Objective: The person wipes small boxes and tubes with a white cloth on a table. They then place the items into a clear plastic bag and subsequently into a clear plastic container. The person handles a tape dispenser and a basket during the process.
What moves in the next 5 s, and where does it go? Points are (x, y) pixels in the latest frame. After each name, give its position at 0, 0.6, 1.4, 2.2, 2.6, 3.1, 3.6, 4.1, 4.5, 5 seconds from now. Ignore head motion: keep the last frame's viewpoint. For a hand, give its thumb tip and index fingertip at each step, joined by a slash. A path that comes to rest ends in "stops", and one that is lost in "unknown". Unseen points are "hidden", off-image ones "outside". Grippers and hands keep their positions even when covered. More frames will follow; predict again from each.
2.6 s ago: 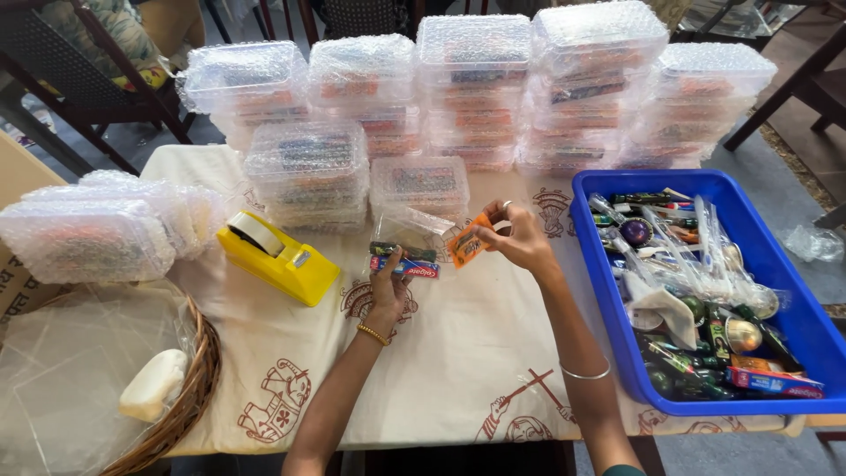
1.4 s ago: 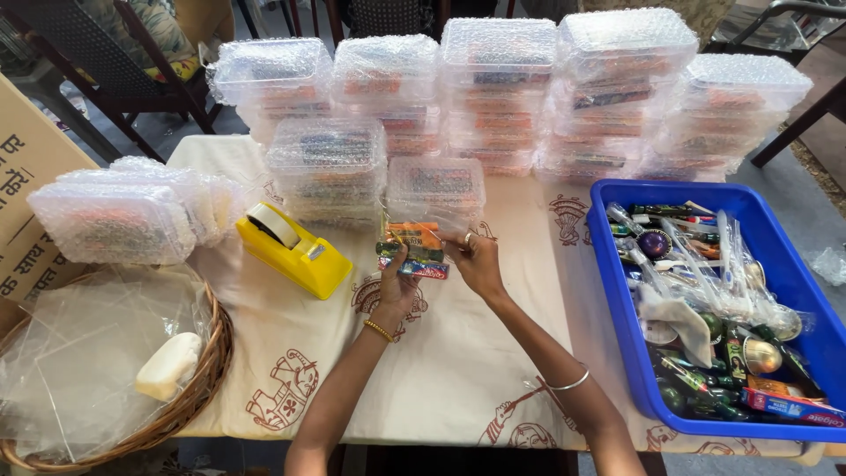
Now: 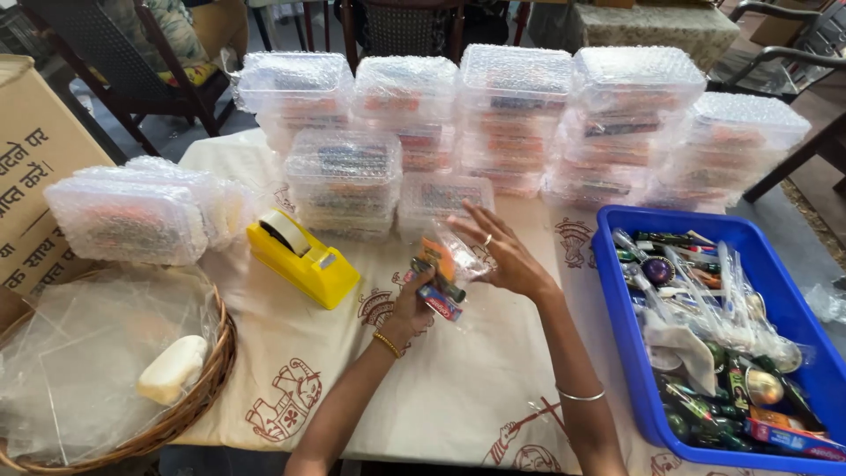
clear plastic bag with toothpaste box and small bottle: (444, 275) (456, 249) (455, 250) (454, 250) (453, 256) (453, 258) (455, 251) stops
small orange packet: (438, 258) (474, 246) (464, 256) (465, 256) (466, 261) (467, 265) (470, 256) stops
left hand: (431, 270)/(434, 264) (421, 259)/(446, 269) (456, 252)/(456, 218) (457, 258)/(452, 210) (447, 237)/(446, 228) (454, 241)/(451, 218) (448, 236)/(450, 220) (436, 233)/(443, 225) (436, 234)/(439, 234) (444, 219)/(443, 214)
right hand: (469, 282)/(453, 215) (480, 242)/(483, 240) (479, 246)/(484, 223) (471, 242)/(483, 241) (475, 235)/(481, 228) (467, 245)/(460, 233) (478, 232)/(472, 224) (489, 235)/(480, 227) (494, 239)/(486, 232) (493, 247)/(490, 247)

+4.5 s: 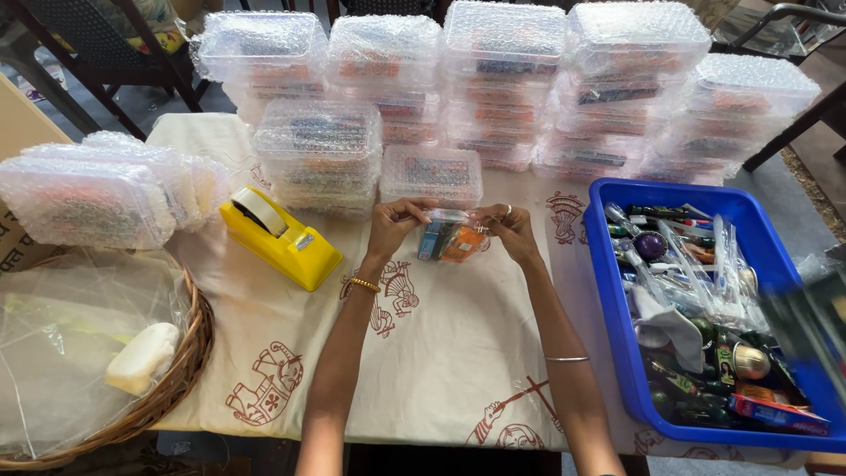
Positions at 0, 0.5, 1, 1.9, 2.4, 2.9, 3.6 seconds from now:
small orange packet: (464, 243) (464, 244) (463, 244) (461, 241) (456, 231) (451, 223) (441, 230)
left hand: (423, 218)/(426, 217) (431, 202)/(431, 196) (436, 222)/(436, 209) (431, 225)/(437, 207) (460, 240)/(460, 218) (461, 283)/(475, 270) outside
right hand: (485, 222)/(477, 215) (484, 229)/(481, 230) (503, 211)/(507, 213) (470, 222)/(483, 207) (472, 226)/(483, 223) (472, 234)/(478, 228) (466, 242)/(476, 235)

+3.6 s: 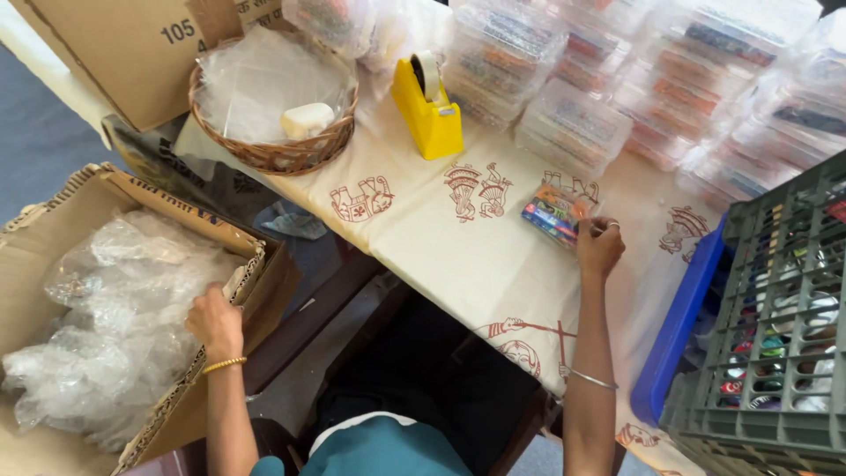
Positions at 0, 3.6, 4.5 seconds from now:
clear plastic bag with toothpaste box and small bottle: (559, 214) (548, 201) (587, 224)
small orange packet: (566, 201) (550, 189) hidden
clear plastic container with hinged lid: hidden (265, 306) (581, 149)
left hand: (231, 307)/(215, 293) (253, 321)/(265, 269) (541, 140)/(537, 136)
right hand: (583, 220)/(596, 221) (237, 251)/(223, 236) (631, 212)/(636, 210)

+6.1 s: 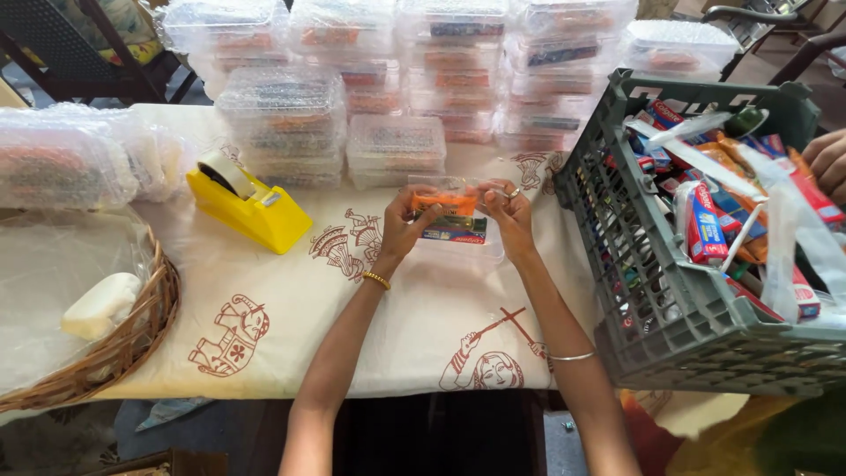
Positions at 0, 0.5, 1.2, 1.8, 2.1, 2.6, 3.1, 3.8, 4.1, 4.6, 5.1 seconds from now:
clear plastic bag with toothpaste box and small bottle: (447, 213) (440, 211) (437, 212) (492, 187) (504, 175) (513, 161) (493, 169) (469, 190) (457, 220) (462, 227) (513, 192)
small orange packet: (446, 202) (436, 202) (433, 199) (492, 174) (509, 160) (524, 147) (503, 154) (475, 179) (452, 211) (456, 216) (511, 176)
clear plastic container with hinged lid: (456, 241) (456, 241) (456, 241) (456, 241) (457, 240) (460, 229) (459, 230) (447, 225) stops
left hand: (437, 206)/(432, 191) (410, 191)/(409, 190) (393, 195)/(399, 192) (446, 212)/(427, 173) (427, 278)/(442, 217) (436, 230)/(423, 214) (437, 201)/(414, 220) (419, 186)/(403, 190) (401, 183)/(388, 180) (401, 214)/(398, 174) (400, 225)/(402, 179)
right hand: (489, 193)/(484, 184) (472, 203)/(486, 183) (467, 202)/(473, 192) (515, 201)/(511, 201) (529, 190)/(524, 191) (536, 190)/(532, 185) (525, 196)/(522, 188) (502, 207)/(497, 199) (489, 219)/(482, 217) (492, 228)/(486, 230) (541, 199)/(533, 199)

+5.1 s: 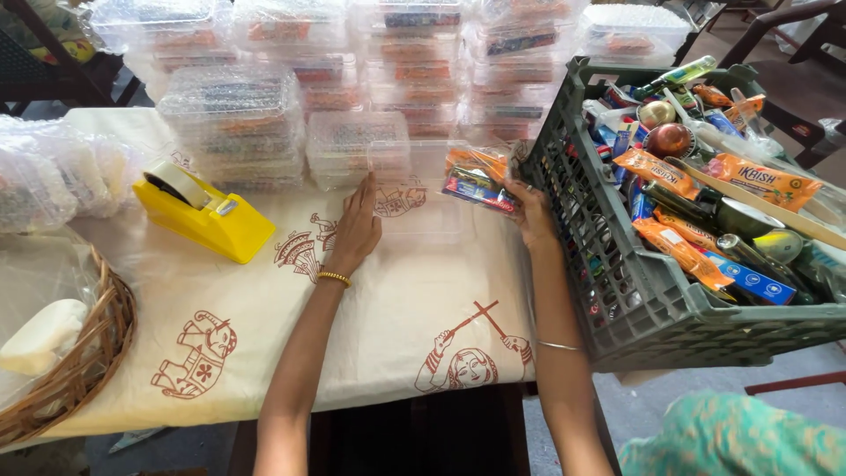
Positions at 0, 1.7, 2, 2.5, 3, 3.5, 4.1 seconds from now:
clear plastic bag with toothpaste box and small bottle: (481, 178) (489, 206) (489, 206) (489, 206) (489, 206) (489, 206) (495, 216)
small orange packet: (478, 163) (494, 199) stops
wooden toothbrush in clear wrapper: hidden (692, 26) (397, 172) (370, 205) (385, 221) (394, 229) (410, 229)
left hand: (372, 217)/(370, 171) (375, 199)/(374, 165) (370, 202)/(368, 169) (364, 207)/(367, 164) (366, 199)/(364, 163) stops
right hand: (508, 184)/(501, 184) outside (390, 160)/(382, 144) (386, 214)/(386, 206) (389, 227)/(387, 220) (425, 243)/(422, 236) (509, 199)/(532, 196)

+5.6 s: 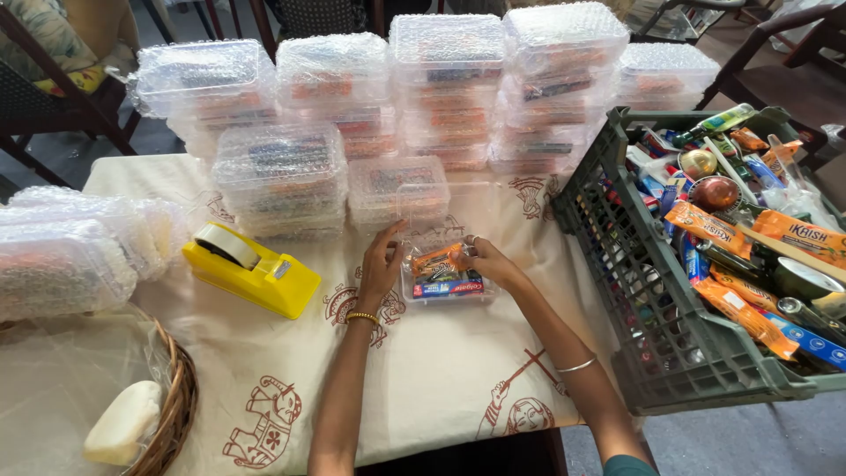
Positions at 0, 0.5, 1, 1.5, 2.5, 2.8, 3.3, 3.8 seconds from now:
small orange packet: (440, 257) (447, 260) (446, 262) (442, 264) (451, 263) (450, 262) (451, 257) (460, 254)
clear plastic container with hinged lid: (446, 264) (447, 267) (447, 267) (447, 267) (454, 266) (454, 265) (455, 260) (463, 264)
left hand: (402, 244)/(404, 219) (441, 289)/(440, 255) (427, 303)/(435, 257) (423, 298)/(424, 262) (422, 303)/(434, 254) (423, 302)/(434, 254) (426, 297)/(436, 250) (434, 275)/(429, 255)
right hand: (452, 253)/(459, 239) (458, 257)/(479, 234) (480, 287)/(456, 253) (483, 290)/(456, 252) (482, 246)/(486, 223) (482, 225)/(506, 179) (477, 227)/(477, 220) (486, 242)/(485, 224)

